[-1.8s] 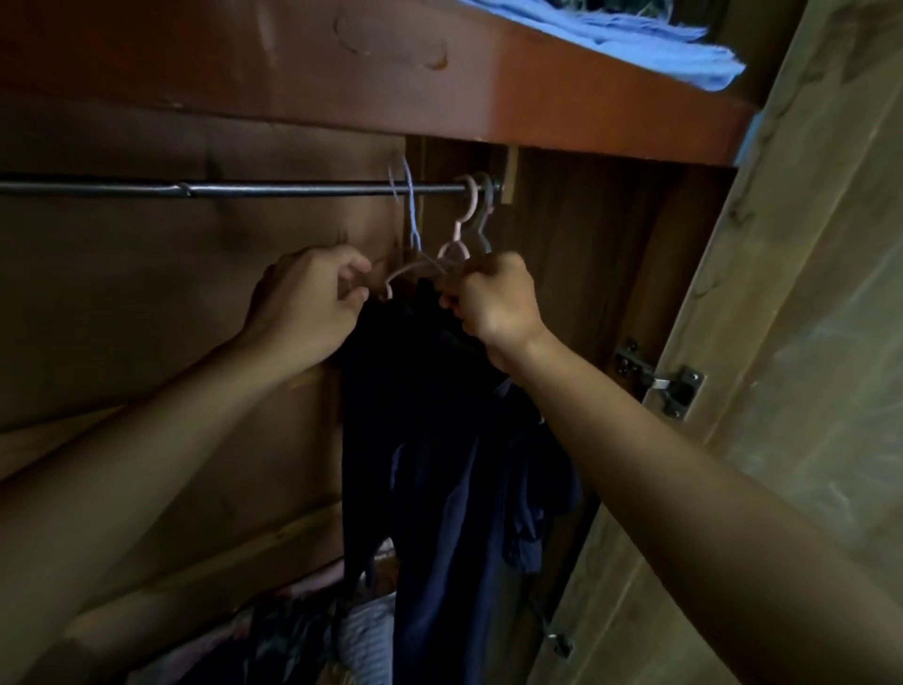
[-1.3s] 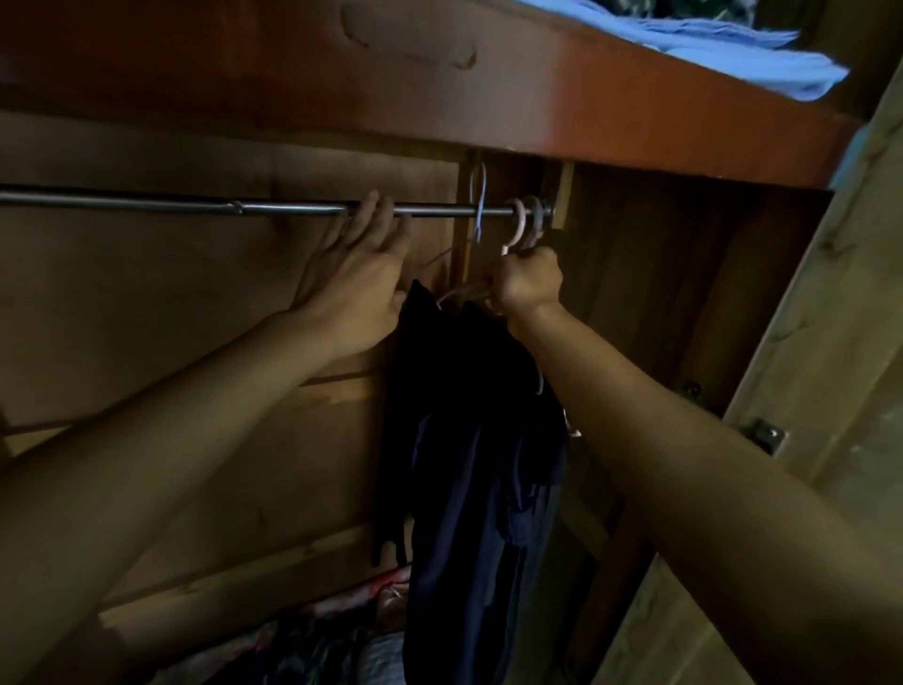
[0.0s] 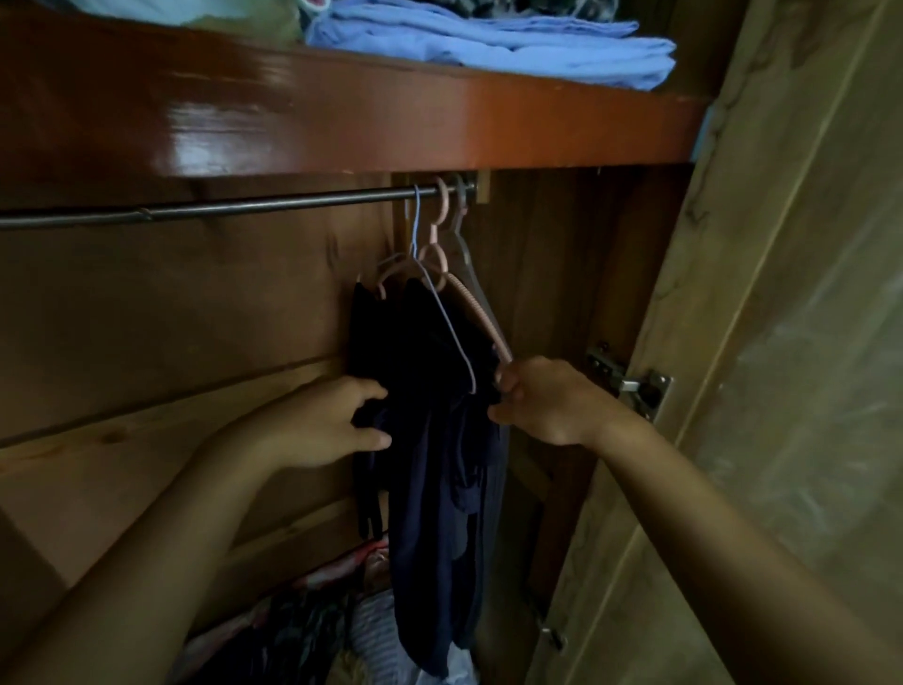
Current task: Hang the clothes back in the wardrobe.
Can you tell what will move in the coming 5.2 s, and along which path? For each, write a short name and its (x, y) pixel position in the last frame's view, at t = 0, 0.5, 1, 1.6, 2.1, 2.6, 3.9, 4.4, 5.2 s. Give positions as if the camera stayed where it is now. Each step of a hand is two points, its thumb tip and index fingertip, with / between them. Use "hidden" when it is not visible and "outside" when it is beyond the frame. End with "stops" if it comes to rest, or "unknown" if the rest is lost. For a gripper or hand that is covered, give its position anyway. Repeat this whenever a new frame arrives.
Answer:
left hand: (390, 438)/(387, 384) (485, 555)/(495, 478) outside unknown
right hand: (487, 407)/(497, 394) (598, 623)/(596, 544) outside unknown

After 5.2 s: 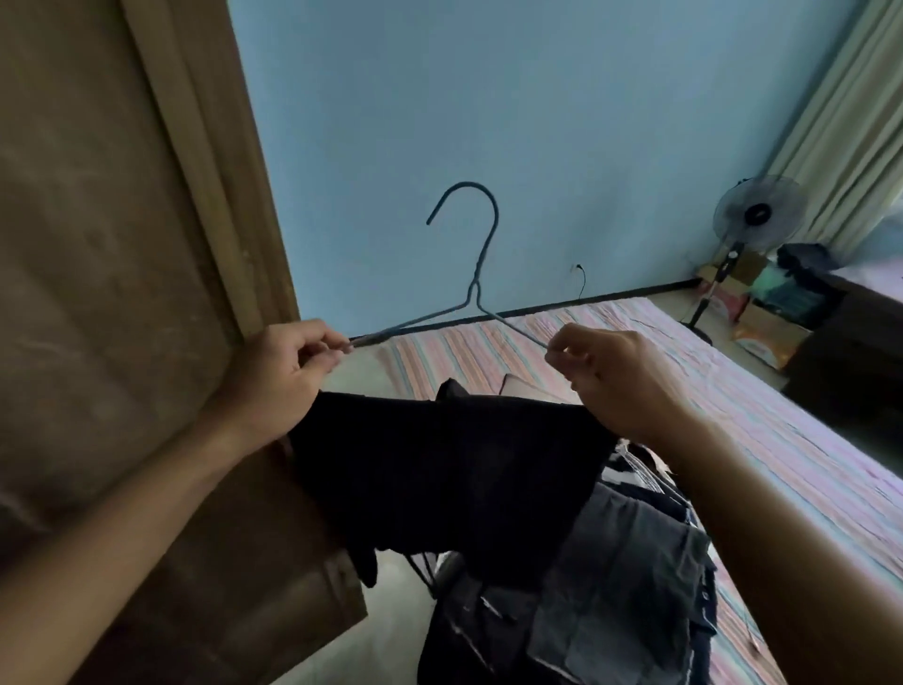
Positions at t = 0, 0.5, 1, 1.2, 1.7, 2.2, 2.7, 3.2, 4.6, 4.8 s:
black drawstring trousers on wire hanger: (451, 466) (316, 511) (173, 578) (84, 628) outside outside outside outside outside outside
left hand: (338, 350)/(353, 351) (103, 385)/(121, 381) outside outside unknown
right hand: (550, 352)/(548, 359) (377, 318)/(367, 326) (149, 353)/(162, 366) outside/(20, 401) outside unknown

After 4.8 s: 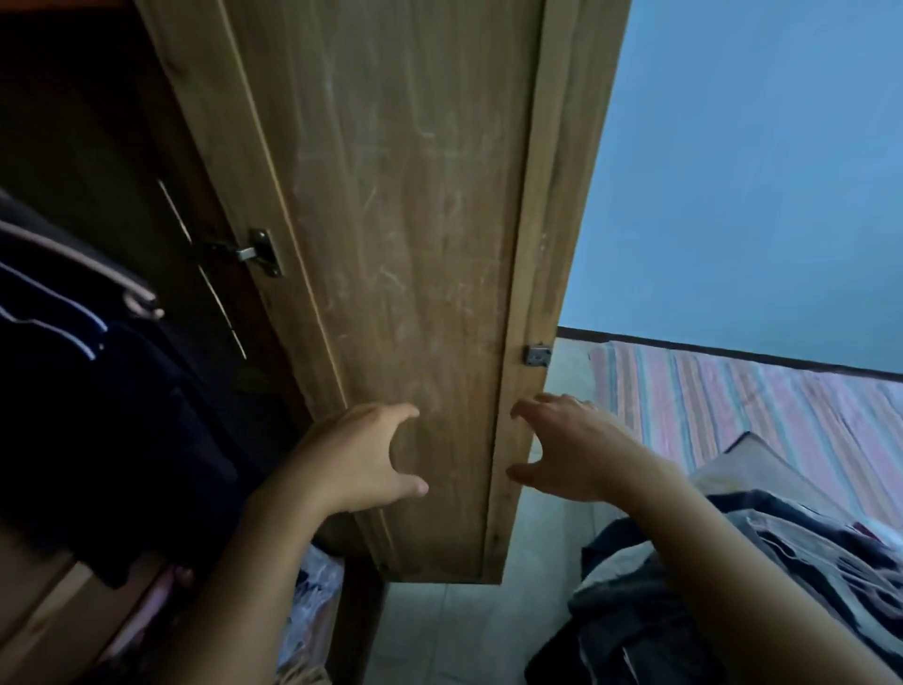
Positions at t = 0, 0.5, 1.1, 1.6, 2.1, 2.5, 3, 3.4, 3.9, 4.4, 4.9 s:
gray trousers on pink hanger: (663, 628) (663, 628) (663, 628) (663, 628) (663, 628) (663, 628) (663, 628) (859, 682) (872, 666) (886, 610) (764, 521)
left hand: (435, 480)/(423, 395) (598, 476)/(594, 399) (656, 479)/(680, 413) (741, 526)/(768, 467) (902, 554)/(897, 530) (887, 571)/(878, 551) (830, 580)/(823, 562) (832, 553)/(827, 556) (803, 538)/(821, 539) (800, 481)/(802, 478) (737, 375)/(740, 375)
right hand: (502, 462)/(513, 422) (656, 475)/(658, 427) (732, 502)/(755, 471) (836, 567)/(862, 554) outside outside outside outside outside outside (900, 423)/(895, 425)

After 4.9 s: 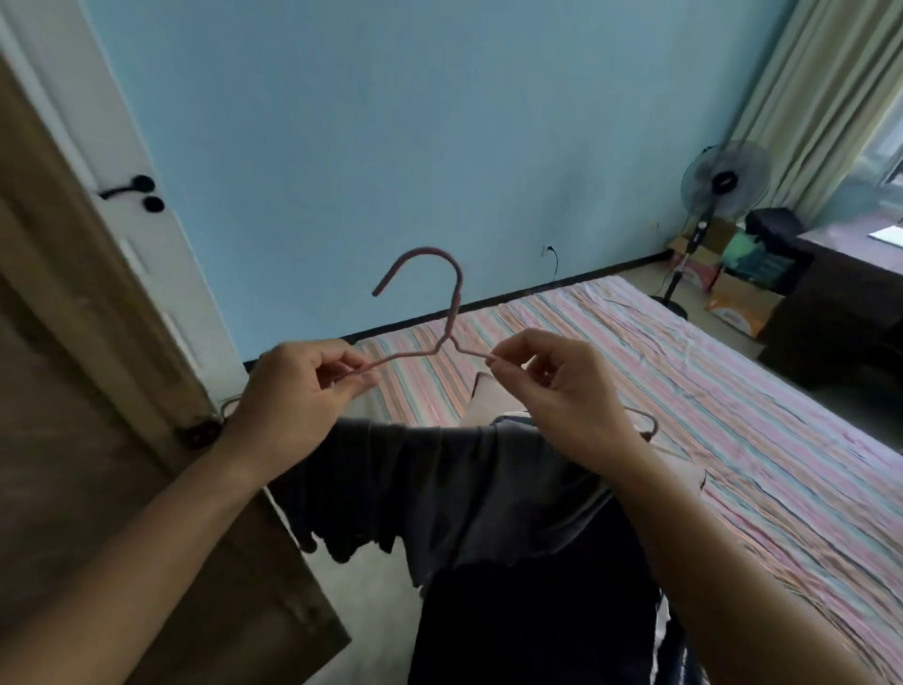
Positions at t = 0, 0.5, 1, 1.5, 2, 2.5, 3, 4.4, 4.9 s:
gray trousers on pink hanger: (459, 487) (312, 558) outside outside hidden hidden hidden hidden hidden
left hand: (377, 374)/(377, 374) (161, 406)/(179, 396) outside unknown
right hand: (491, 364)/(488, 367) (283, 355)/(284, 366) outside unknown

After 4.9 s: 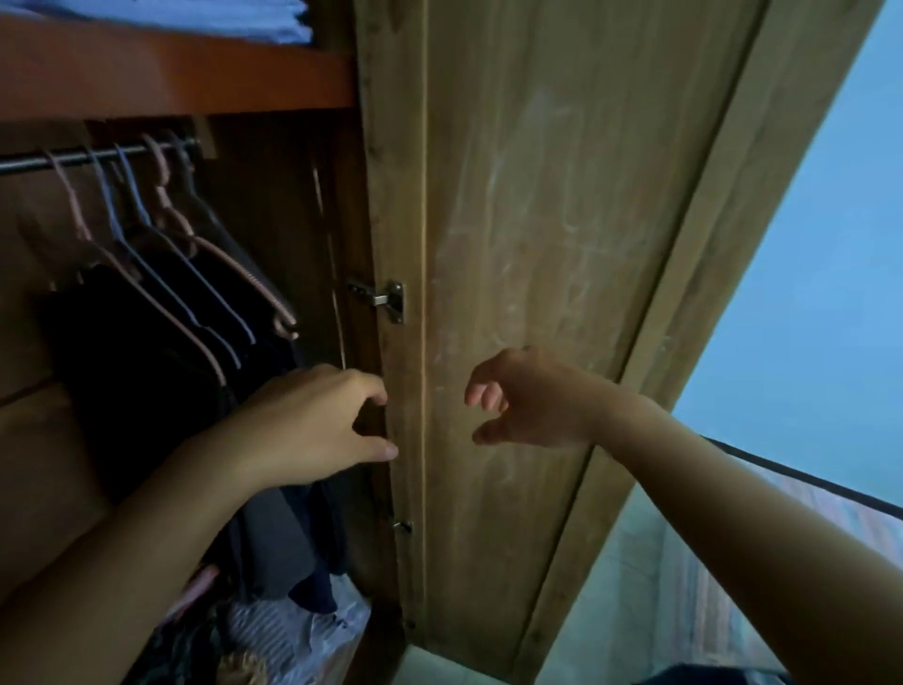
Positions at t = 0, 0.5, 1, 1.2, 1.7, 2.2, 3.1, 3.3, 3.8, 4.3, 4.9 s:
left hand: (405, 446)/(398, 393) (654, 492)/(647, 426) (797, 530)/(787, 472) (841, 563)/(839, 508) outside outside outside outside outside outside (902, 614)/outside
right hand: (470, 434)/(462, 402) (716, 504)/(705, 462) (862, 553)/(871, 513) outside outside outside outside outside outside outside outside

